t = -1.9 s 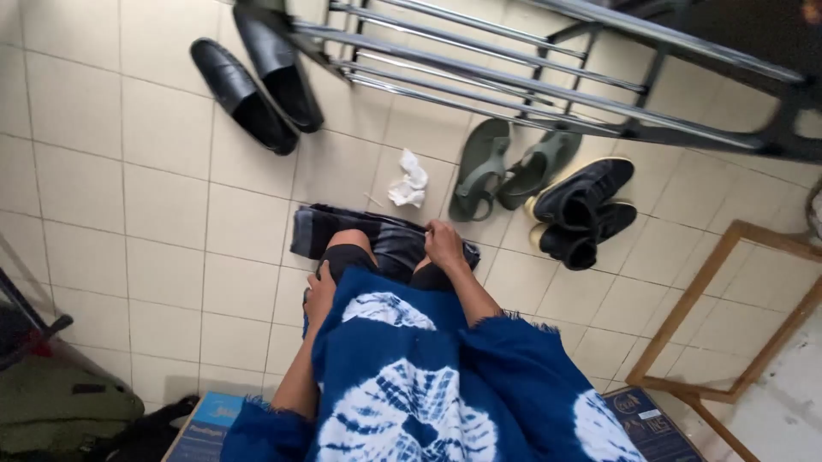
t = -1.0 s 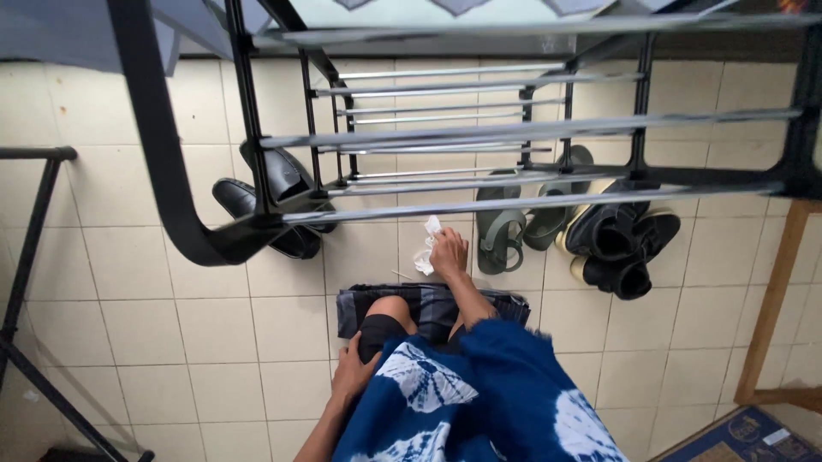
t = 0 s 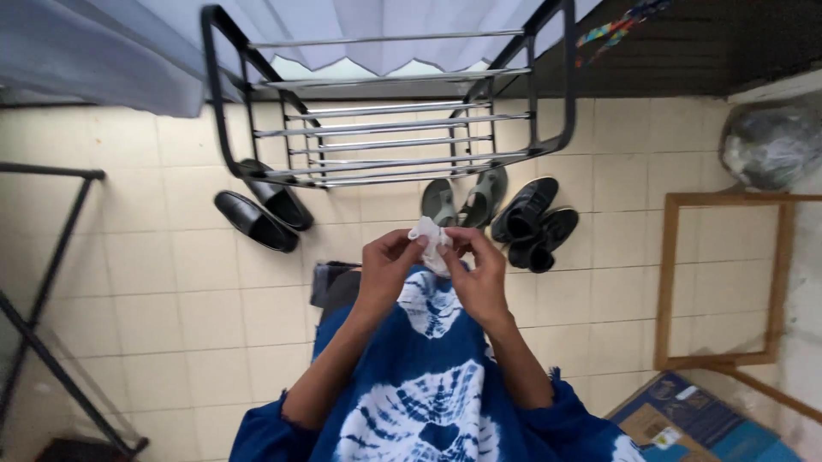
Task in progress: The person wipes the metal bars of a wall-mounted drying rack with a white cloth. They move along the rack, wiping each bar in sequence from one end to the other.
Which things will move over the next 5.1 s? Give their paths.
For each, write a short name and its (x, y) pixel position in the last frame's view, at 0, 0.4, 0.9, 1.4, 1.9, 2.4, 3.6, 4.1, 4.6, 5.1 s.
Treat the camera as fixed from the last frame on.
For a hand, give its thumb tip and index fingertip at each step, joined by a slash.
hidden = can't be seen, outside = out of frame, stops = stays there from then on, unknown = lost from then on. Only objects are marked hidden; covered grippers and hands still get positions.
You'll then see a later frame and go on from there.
white tissue wipe: (430, 243) (376, 225) (381, 206) (413, 186) (358, 157) (278, 169) (281, 171) (306, 168) (329, 165) (342, 162)
left hand: (432, 237)/(430, 233) (366, 216)/(370, 212) (366, 202)/(368, 207) (400, 188)/(393, 199) (330, 194)/(328, 205) (280, 182)/(257, 177) stops
right hand: (439, 244)/(445, 228) (408, 230)/(413, 205) (409, 221)/(402, 229) (425, 204)/(433, 186) (386, 168)/(372, 155) (306, 182)/(285, 173) (304, 185)/(290, 174) (329, 182)/(317, 170) (356, 179)/(337, 167) (353, 180)/(337, 167)

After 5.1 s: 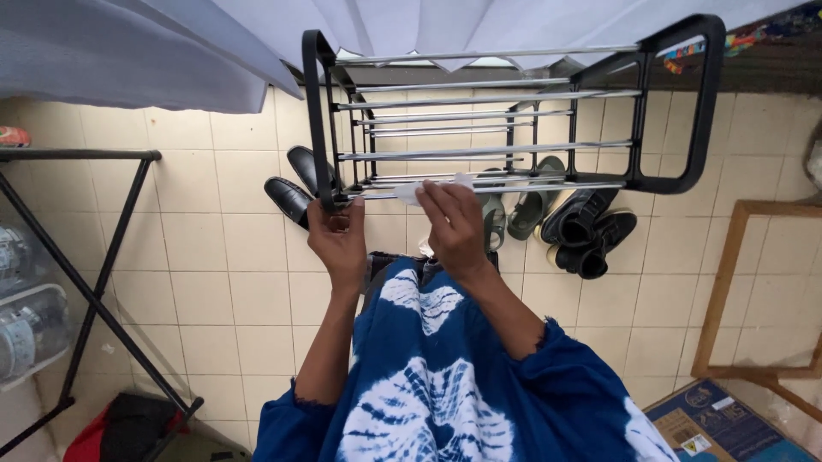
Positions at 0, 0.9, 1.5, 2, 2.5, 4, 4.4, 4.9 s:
white tissue wipe: (424, 190) (439, 187) (546, 175) (595, 177) (578, 180) (369, 200) (425, 194) (515, 190)
left hand: (356, 198)/(340, 198) (400, 205)/(403, 195) (399, 201)/(401, 191) (401, 201)/(403, 190) (398, 202)/(403, 186) (396, 234)/(402, 195) stops
right hand: (430, 204)/(414, 191) (445, 200)/(433, 187) (551, 193)/(537, 172) (607, 197)/(604, 178) (573, 188)/(589, 189) (371, 204)/(374, 199) (428, 197)/(433, 187) (523, 190)/(532, 192)

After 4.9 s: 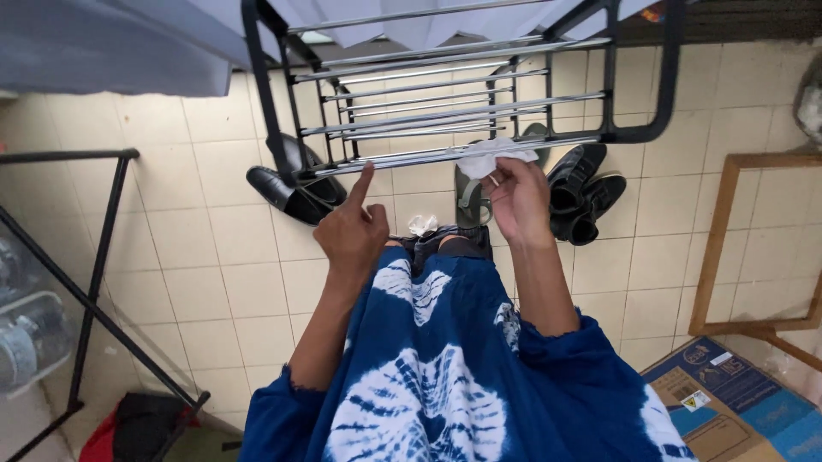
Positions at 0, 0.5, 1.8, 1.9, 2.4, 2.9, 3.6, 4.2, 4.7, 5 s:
white tissue wipe: (489, 157) (564, 147) (542, 130) (508, 131) (376, 159) (367, 162) (337, 169) (333, 169) (378, 162) (381, 162)
left hand: (369, 209)/(370, 166) (366, 210)/(367, 166) (368, 207)/(369, 166) (368, 207)/(368, 165) (366, 208)/(368, 167) (342, 209)/(334, 170) (320, 181)/(303, 176) (323, 181)/(309, 175) (322, 179)/(313, 180) (320, 178)/(313, 181)
right hand: (498, 157)/(507, 157) (580, 143)/(584, 143) (557, 144)/(555, 130) (522, 147)/(515, 134) (389, 168)/(383, 160) (381, 170)/(376, 163) (355, 174)/(346, 167) (345, 178)/(334, 171) (402, 170)/(386, 162) (399, 172)/(386, 160)

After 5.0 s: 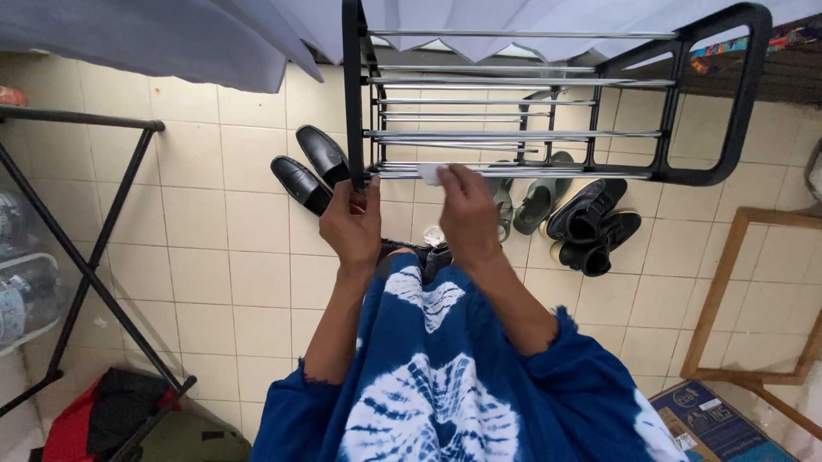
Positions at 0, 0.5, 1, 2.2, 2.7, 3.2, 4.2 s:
white tissue wipe: (432, 173) (412, 174) (495, 172) (542, 170) (604, 170) (610, 177) (578, 165)
left hand: (372, 181)/(363, 183) (373, 180)/(364, 185) (373, 180)/(363, 185) (474, 183)/(480, 169) (468, 183)/(471, 172) stops
right hand: (448, 185)/(437, 172) (434, 187)/(420, 171) (512, 186)/(498, 167) (555, 185)/(548, 168) (614, 186)/(609, 168) (616, 188)/(623, 184) (591, 180)/(596, 179)

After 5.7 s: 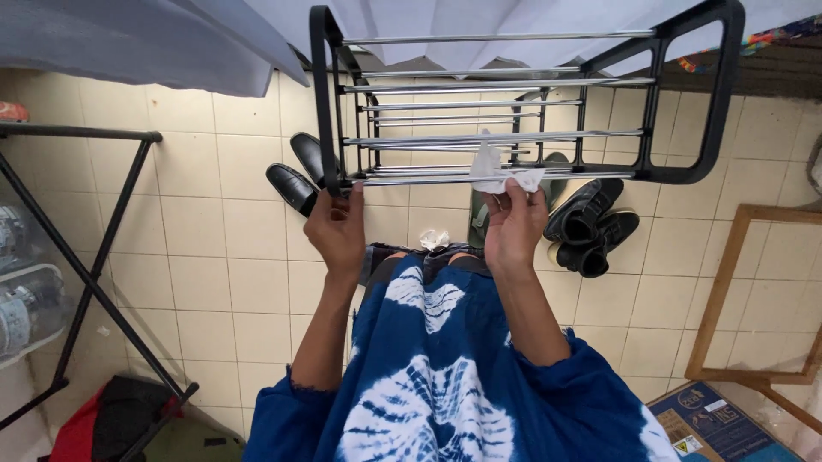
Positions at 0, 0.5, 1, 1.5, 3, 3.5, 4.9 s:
white tissue wipe: (500, 173) (408, 179) (384, 183) (370, 205) (444, 171) (440, 171) (594, 171)
left hand: (357, 185)/(348, 191) (360, 185)/(350, 188) (362, 186)/(349, 187) (355, 187)/(346, 189) (355, 187)/(346, 186) (412, 191)/(409, 181) (412, 184)/(416, 175)
right hand: (512, 182)/(519, 178) (424, 185)/(430, 177) (383, 191)/(392, 179) (387, 198)/(373, 189) (446, 187)/(434, 183) (441, 184)/(429, 183) (594, 179)/(591, 165)

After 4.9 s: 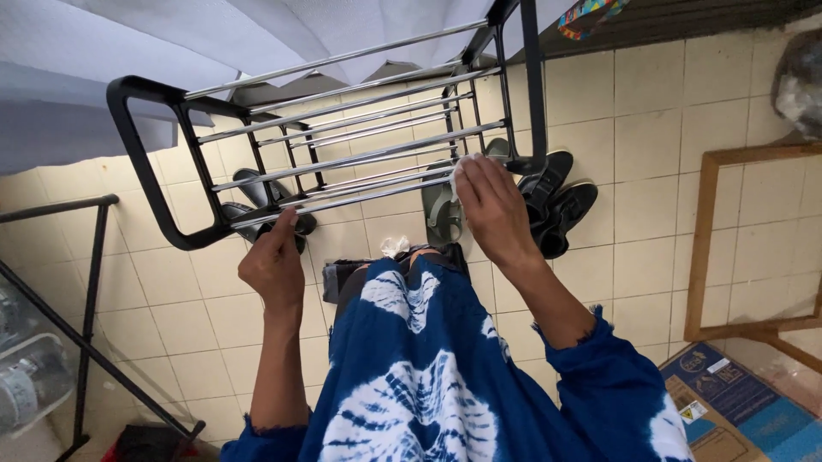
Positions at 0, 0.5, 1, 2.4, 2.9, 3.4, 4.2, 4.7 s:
white tissue wipe: (459, 176) (471, 166) (415, 193) (243, 190) (246, 195) (300, 183) (312, 180) (384, 158)
left hand: (293, 220)/(292, 212) (293, 219)/(292, 212) (289, 221)/(289, 210) (267, 230)/(219, 193) (272, 233)/(221, 195) (268, 235)/(221, 196) (281, 234)/(239, 183) (280, 233)/(238, 183)
right hand: (461, 183)/(453, 171) (469, 181)/(460, 168) (422, 197)/(411, 187) (256, 184)/(234, 181) (260, 189)/(240, 185) (316, 177)/(297, 169) (329, 173)/(307, 165) (406, 155)/(378, 144)

